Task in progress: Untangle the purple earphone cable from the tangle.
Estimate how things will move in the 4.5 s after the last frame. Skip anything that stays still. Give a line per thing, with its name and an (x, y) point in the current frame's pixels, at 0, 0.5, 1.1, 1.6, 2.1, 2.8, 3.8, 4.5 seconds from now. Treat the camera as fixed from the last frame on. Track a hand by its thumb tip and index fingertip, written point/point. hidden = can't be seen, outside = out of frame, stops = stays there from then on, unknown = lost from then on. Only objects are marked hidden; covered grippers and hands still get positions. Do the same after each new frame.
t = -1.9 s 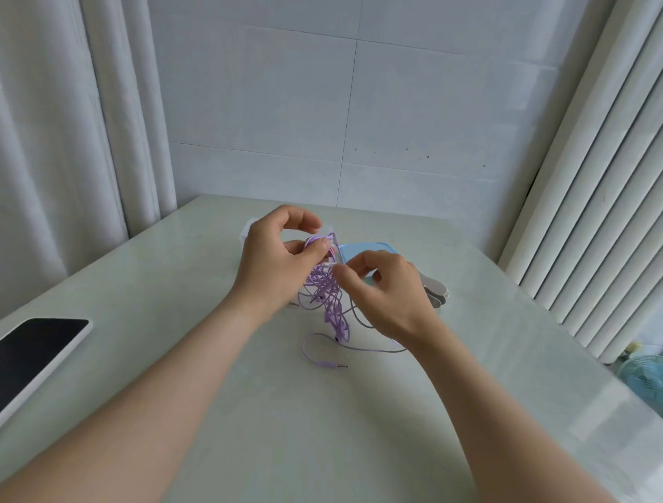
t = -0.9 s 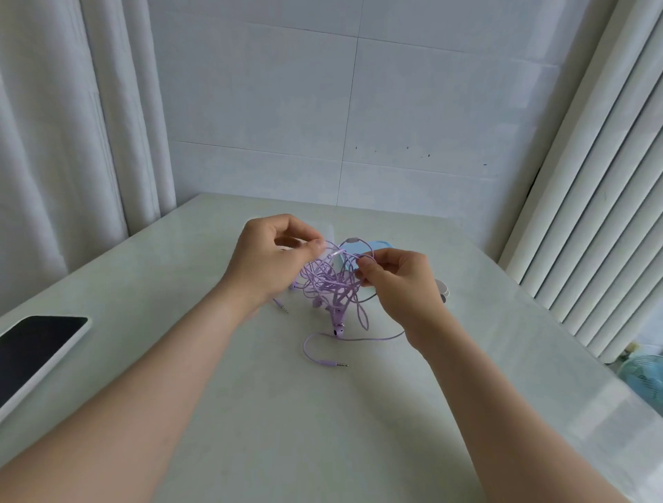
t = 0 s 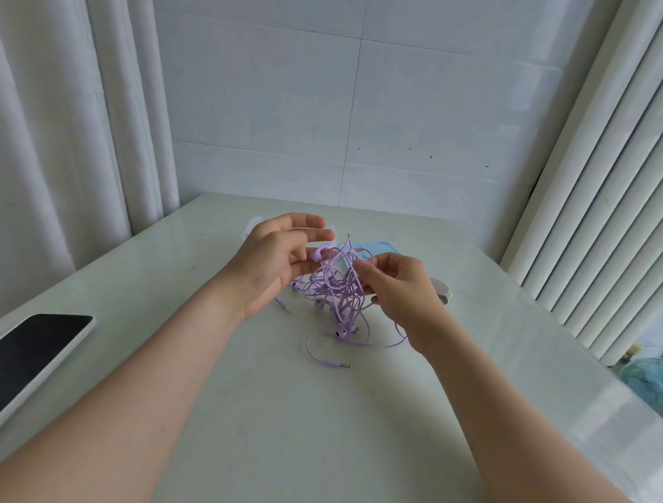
tangled purple earphones: (335, 284) (335, 283) (336, 281) (346, 281) (347, 281) (343, 281) (330, 299) (347, 298)
left hand: (301, 257)/(325, 232) (331, 250)/(326, 236) (320, 236)/(316, 241) (321, 252)/(333, 248) (321, 248)/(329, 241) (301, 232)/(298, 248) (342, 241)/(341, 259) (259, 210)/(257, 213)
right hand: (359, 262)/(361, 277) (361, 258)/(362, 275) (368, 253)/(360, 273) (385, 251)/(375, 271) (383, 249)/(375, 275) (402, 266)/(402, 288) (353, 258)/(343, 233) (383, 271)/(385, 291)

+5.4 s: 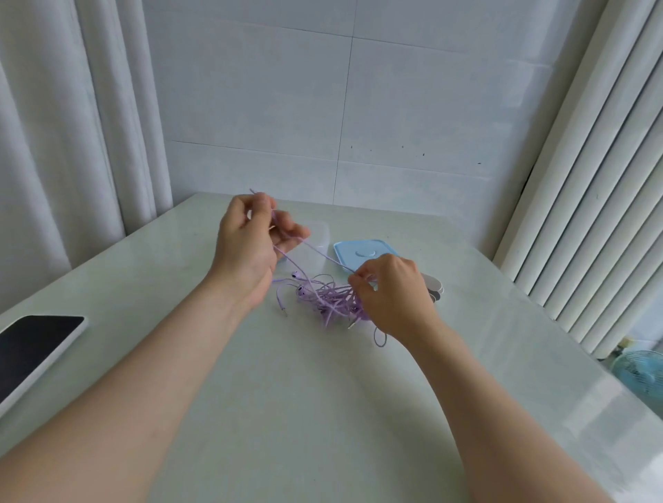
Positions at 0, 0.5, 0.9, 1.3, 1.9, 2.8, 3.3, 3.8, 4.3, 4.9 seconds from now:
tangled purple earphones: (334, 298) (340, 303) (327, 298) (336, 297) (328, 300) (344, 298) (335, 297) (346, 305) (338, 307) (339, 307)
left hand: (262, 198)/(273, 206) (341, 266)/(338, 252) (279, 213)/(278, 256) (267, 255)/(258, 249) (264, 292)/(288, 309) (295, 282)/(324, 291) (312, 273)/(322, 288) (294, 259)/(295, 279) (310, 255)/(307, 279) (256, 281)/(288, 273)
right hand: (355, 276)/(355, 286) (360, 248)/(357, 257) (330, 294)/(333, 287) (349, 271)/(356, 282) (358, 285)/(328, 283) (386, 283)/(343, 275) (340, 269)/(336, 268) (402, 278)/(380, 228) (351, 247)/(340, 256) (437, 235)/(430, 230)

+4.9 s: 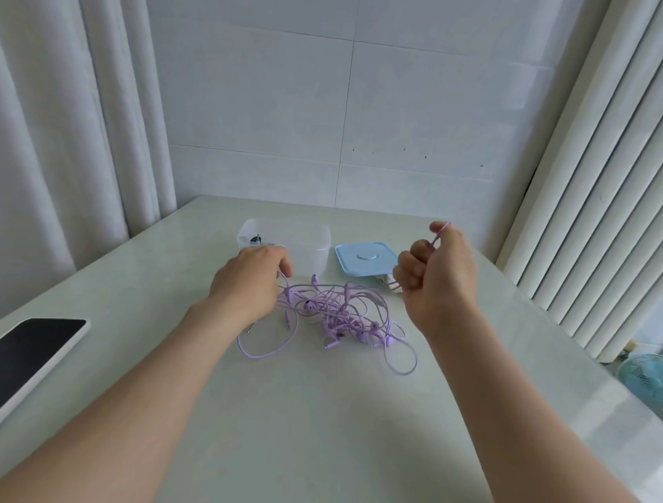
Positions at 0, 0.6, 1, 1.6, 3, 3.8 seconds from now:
tangled purple earphones: (340, 310) (329, 313) (332, 313) (328, 315) (336, 303) (328, 294)
left hand: (257, 284)/(289, 276) (242, 273)/(260, 265) (239, 272)/(257, 267) (241, 275)/(254, 257) (334, 289)/(334, 286) (324, 256)/(322, 281)
right hand: (438, 238)/(431, 233) (329, 293)/(331, 292) (403, 228)/(389, 231) (429, 204)/(418, 206) (348, 274)/(348, 272) (363, 258)/(363, 257)

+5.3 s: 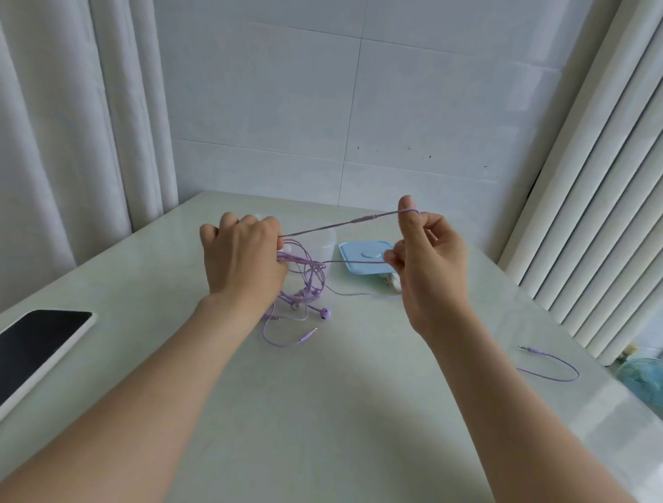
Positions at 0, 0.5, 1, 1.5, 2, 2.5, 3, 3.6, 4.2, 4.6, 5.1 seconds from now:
tangled purple earphones: (301, 276) (296, 282) (307, 279) (289, 270) (294, 270) (305, 294) (308, 281) (312, 283) (313, 283) (310, 286) (306, 280)
left hand: (272, 258)/(275, 248) (264, 269)/(281, 254) (319, 285)/(301, 276) (281, 273)/(261, 261) (283, 268)/(279, 254) (302, 259)/(307, 261) (292, 269)/(309, 250) (332, 293)/(306, 280) (336, 298)/(311, 278) (333, 242)/(293, 249) (303, 227)/(275, 249)
right hand: (406, 200)/(409, 231) (353, 281)/(371, 265) (395, 219)/(366, 221) (398, 247)/(398, 245) (440, 308)/(437, 298) (357, 287)/(345, 266) (361, 282)/(343, 278) (386, 289)/(393, 301) (348, 268)/(340, 278) (365, 252)/(358, 253) (385, 240)/(377, 241)

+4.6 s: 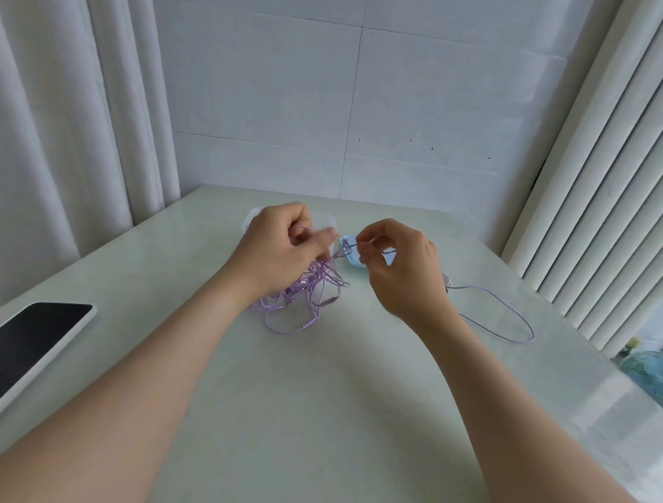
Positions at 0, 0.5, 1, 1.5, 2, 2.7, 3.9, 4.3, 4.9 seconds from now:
left hand: (333, 233)/(293, 240) (303, 219)/(275, 241) (338, 242)/(339, 253) (344, 233)/(345, 242) (336, 230)/(342, 244) (332, 238)/(343, 251) (335, 238)/(341, 249) stops
right hand: (365, 244)/(359, 244) (386, 231)/(378, 232) (373, 238)/(368, 240) (337, 254)/(338, 268) (352, 238)/(351, 245) (376, 246)/(369, 250) (359, 256)/(345, 264) (350, 253)/(352, 248) (355, 250)/(344, 270)

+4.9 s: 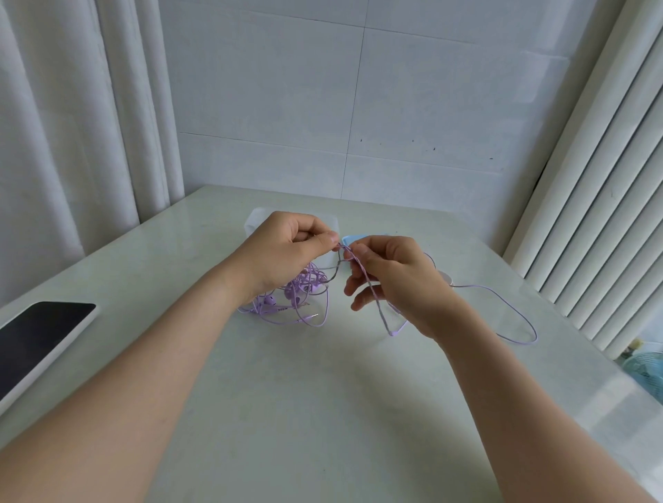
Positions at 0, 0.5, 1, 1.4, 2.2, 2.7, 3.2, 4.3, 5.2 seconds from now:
tangled purple earphones: (306, 283) (305, 287) (308, 286) (309, 290) (317, 277) (324, 279) (336, 273) (333, 279) (329, 280)
left hand: (335, 234)/(339, 248) (340, 250)/(338, 257) (334, 242)/(332, 255) (330, 229)/(314, 259) (340, 240)/(318, 256) (334, 250)/(348, 256) (341, 258)/(344, 270) (325, 251)/(340, 258) (337, 263)/(344, 254)
right hand: (358, 250)/(347, 270) (359, 249)/(344, 261) (348, 274)/(339, 269) (358, 266)/(348, 274) (411, 210)/(393, 224) (379, 219)/(374, 232) (350, 256)/(360, 263) (360, 261)/(359, 265) (357, 255)/(358, 266)

